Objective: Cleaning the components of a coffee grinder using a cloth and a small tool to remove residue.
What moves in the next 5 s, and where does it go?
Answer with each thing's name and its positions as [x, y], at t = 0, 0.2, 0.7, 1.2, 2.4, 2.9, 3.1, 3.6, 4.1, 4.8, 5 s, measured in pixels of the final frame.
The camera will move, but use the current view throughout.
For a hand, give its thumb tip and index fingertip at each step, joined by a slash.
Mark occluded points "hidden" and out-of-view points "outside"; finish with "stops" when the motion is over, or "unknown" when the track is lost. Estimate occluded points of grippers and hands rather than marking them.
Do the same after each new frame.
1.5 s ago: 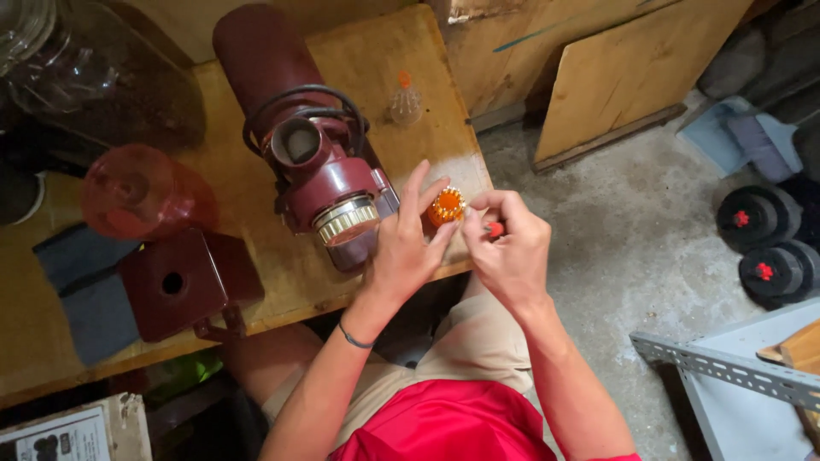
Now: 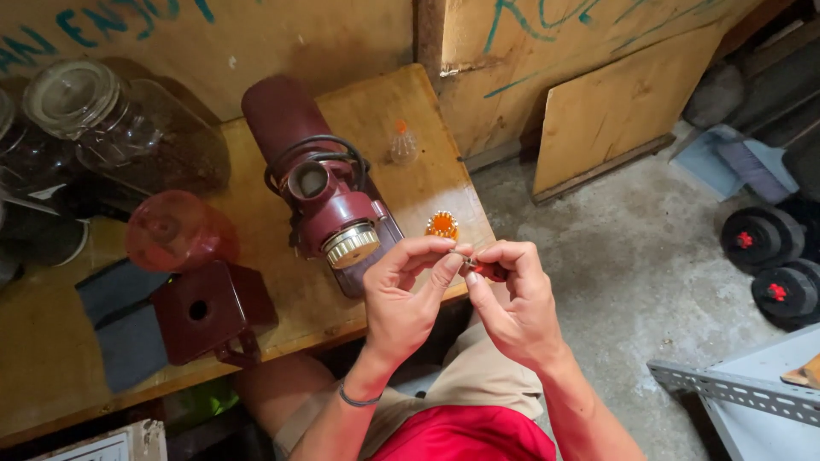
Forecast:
red-handled screwdriver: [484, 269] [483, 269] [474, 273] [455, 306] [459, 202] [457, 185] [451, 241] [386, 302] [387, 304] [400, 296] [401, 297]
orange screwdriver bit holder: [442, 228] [442, 228] [442, 228] [442, 228] [436, 188] [425, 163] stops
small metal screwdriver bit: [463, 259] [462, 261] [448, 263] [428, 294] hidden [451, 172] [443, 218] [359, 269] [355, 262] [369, 258] [369, 257]
left hand: [463, 258]/[458, 242] [461, 261]/[456, 249] [439, 263]/[440, 258] [422, 292]/[423, 288] [390, 275]/[372, 253] [394, 272]/[374, 250] [356, 303]/[351, 314] [321, 242]/[335, 217] [326, 224]/[343, 202] [340, 219]/[356, 195] [340, 218]/[356, 194]
right hand: [472, 275]/[484, 259] [467, 275]/[480, 258] [458, 272]/[466, 263] [427, 303]/[436, 294] [419, 202]/[443, 181] [428, 179]/[461, 160] [437, 246]/[453, 230] [365, 291]/[377, 277] [365, 288]/[376, 281] [378, 280]/[389, 275] [377, 279]/[390, 277]

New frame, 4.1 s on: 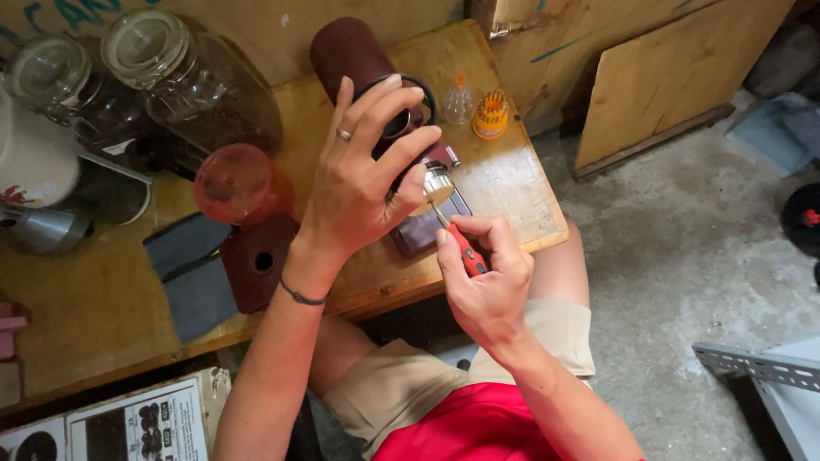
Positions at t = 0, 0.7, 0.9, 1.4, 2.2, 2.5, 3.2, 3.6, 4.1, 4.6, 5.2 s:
red-handled screwdriver: [466, 251] [480, 242] [481, 243] [480, 244] [474, 244] [487, 237] [472, 243] [484, 246] [482, 241] [481, 243] [474, 239]
left hand: [416, 159]/[433, 137] [431, 153]/[445, 131] stops
right hand: [444, 234]/[454, 227] [457, 226]/[469, 221] [457, 225]/[470, 223] [455, 227]/[468, 225] [453, 227]/[465, 223] [460, 222]/[469, 220] [451, 231]/[466, 224] [462, 222]/[468, 222] [459, 230]/[471, 224] [459, 226]/[458, 226] [450, 224]/[465, 221]

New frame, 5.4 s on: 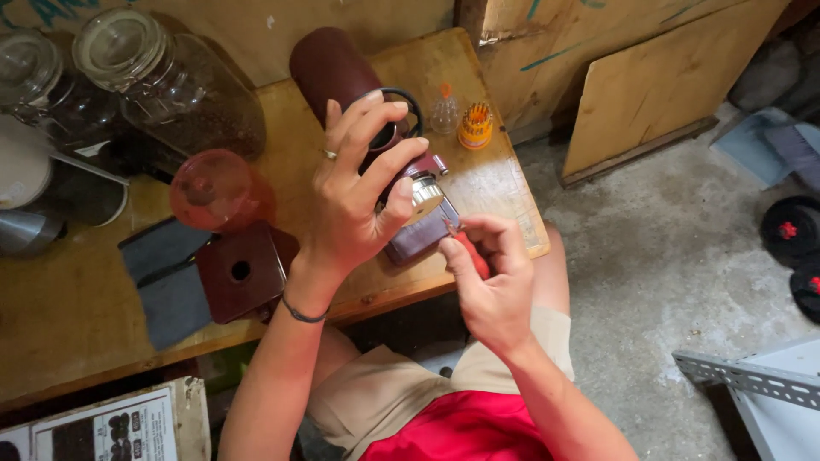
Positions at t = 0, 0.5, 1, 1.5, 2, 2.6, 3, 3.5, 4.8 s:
red-handled screwdriver: [471, 254] [514, 229] [532, 216] [529, 174] [527, 143] [514, 194] [511, 218] stops
orange screwdriver bit holder: [475, 127] [475, 127] [475, 127] [475, 127] [475, 127] [486, 184] [483, 201] stops
small metal screwdriver bit: [446, 223] [514, 215] [530, 211] [515, 193] [501, 178] [487, 198] [497, 203] [502, 200] [502, 196]
left hand: [403, 173]/[421, 149] [413, 174]/[426, 142] [527, 222]/[523, 204] [531, 185]/[531, 186] [494, 178]/[492, 183] [483, 196]/[480, 196] [494, 207]/[495, 205] [497, 202]/[497, 201] [501, 199]/[500, 205]
right hand: [447, 242]/[462, 225] [515, 232]/[509, 212] [531, 222]/[527, 206] [518, 203]/[520, 194] [492, 147]/[511, 101] [482, 203]/[495, 166] [485, 219]/[492, 180] [492, 216]/[492, 179] [490, 209]/[494, 180]

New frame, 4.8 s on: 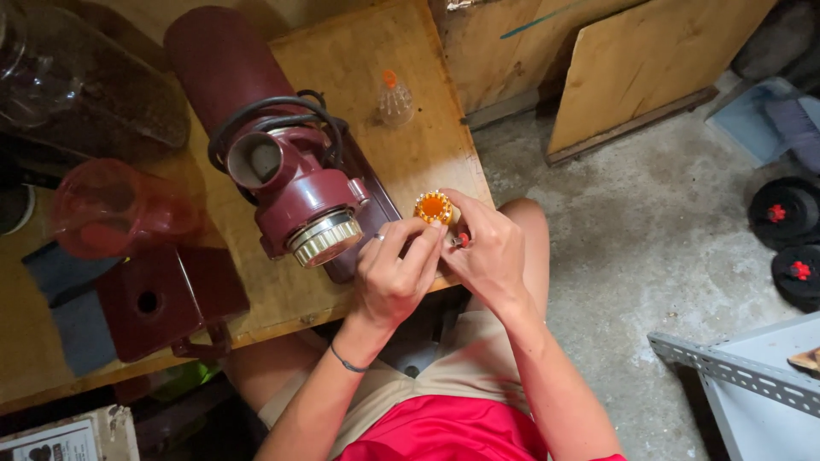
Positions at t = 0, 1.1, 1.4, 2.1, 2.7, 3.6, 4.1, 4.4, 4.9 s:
red-handled screwdriver: [463, 238] [464, 243] [471, 236] [461, 242] [457, 244] [460, 232] [460, 237] [482, 272] [489, 305]
small metal screwdriver bit: hidden hidden hidden hidden hidden hidden [419, 225] [434, 240] [435, 272]
left hand: [438, 225]/[437, 232] [423, 214]/[423, 206] [423, 214]/[426, 207] [423, 231]/[421, 226] [432, 220]/[419, 220] [422, 214]/[419, 213] [412, 229]/[410, 230] [422, 243]/[420, 244] [426, 283]/[424, 277]
right hand: [436, 225]/[440, 192] [426, 227]/[455, 210] [434, 226]/[463, 199] [427, 227]/[454, 210] [434, 221]/[453, 215] [436, 225]/[440, 183] [431, 224]/[447, 179] [446, 245]/[443, 240] [442, 278]/[442, 272]

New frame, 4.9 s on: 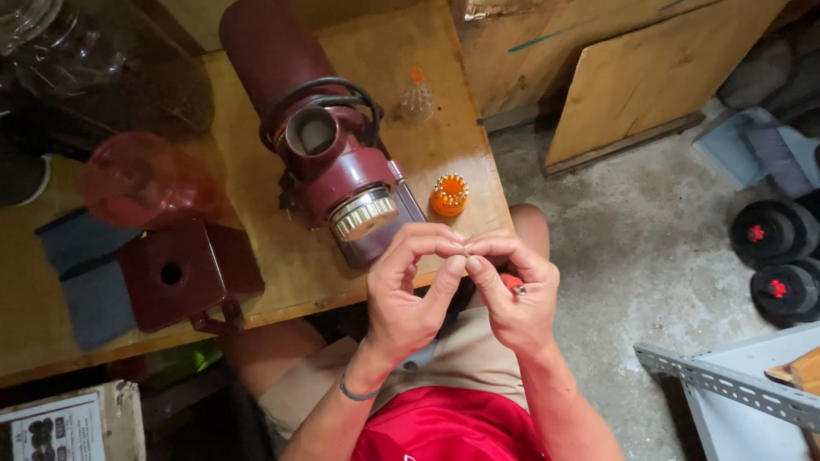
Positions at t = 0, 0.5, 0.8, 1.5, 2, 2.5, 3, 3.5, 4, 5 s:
red-handled screwdriver: [511, 284] [477, 300] [425, 292] [417, 288] [417, 288] [397, 299] [415, 325] [465, 328] [451, 276] [440, 282]
small metal screwdriver bit: [465, 250] [424, 258] [373, 242] [367, 238] [370, 235] [359, 241] [366, 262] [407, 273] [416, 274] [416, 282]
left hand: [460, 256]/[458, 251] [402, 289]/[395, 277] [306, 245]/[317, 227] [300, 254]/[312, 235] [300, 255]/[310, 233] [305, 259]/[310, 234] [321, 286]/[316, 265] [395, 282]/[399, 273] [398, 278]/[405, 272] [420, 299]/[415, 284]
right hand: [468, 257]/[468, 252] [429, 263]/[433, 258] [383, 248]/[383, 248] [374, 250]/[374, 248] [375, 248]/[377, 245] [370, 246]/[371, 248] [376, 268]/[372, 269] [411, 279]/[410, 275] [426, 274]/[427, 256] [422, 279]/[432, 276]

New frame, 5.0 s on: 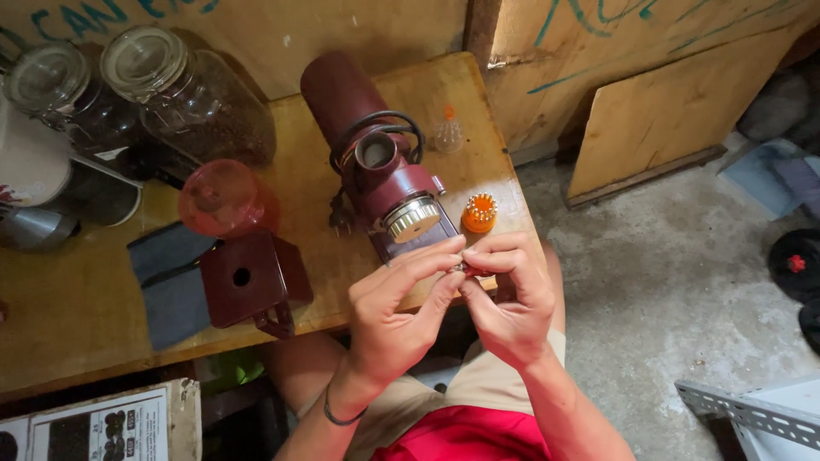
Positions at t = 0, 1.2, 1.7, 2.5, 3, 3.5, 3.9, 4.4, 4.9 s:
red-handled screwdriver: [477, 270] [441, 277] [438, 270] [425, 240] [424, 245] [441, 275] [448, 274] [442, 286] [442, 279]
small metal screwdriver bit: [457, 266] [414, 238] [416, 234] [415, 228] [417, 234] stops
left hand: [463, 275]/[459, 262] [353, 220]/[366, 197] [350, 143]/[378, 114] [381, 147]/[408, 152] [381, 152]/[405, 158] [383, 151]/[402, 163] [380, 154]/[407, 159] [386, 155]/[405, 160] [406, 244]/[428, 211]
right hand: [461, 270]/[470, 263] [419, 256]/[429, 246] [430, 244]/[412, 267] [422, 235]/[414, 270] [416, 250]/[434, 266] [425, 266]/[433, 266] [433, 254]/[448, 247] [424, 264]/[431, 260] [429, 266]/[437, 263]

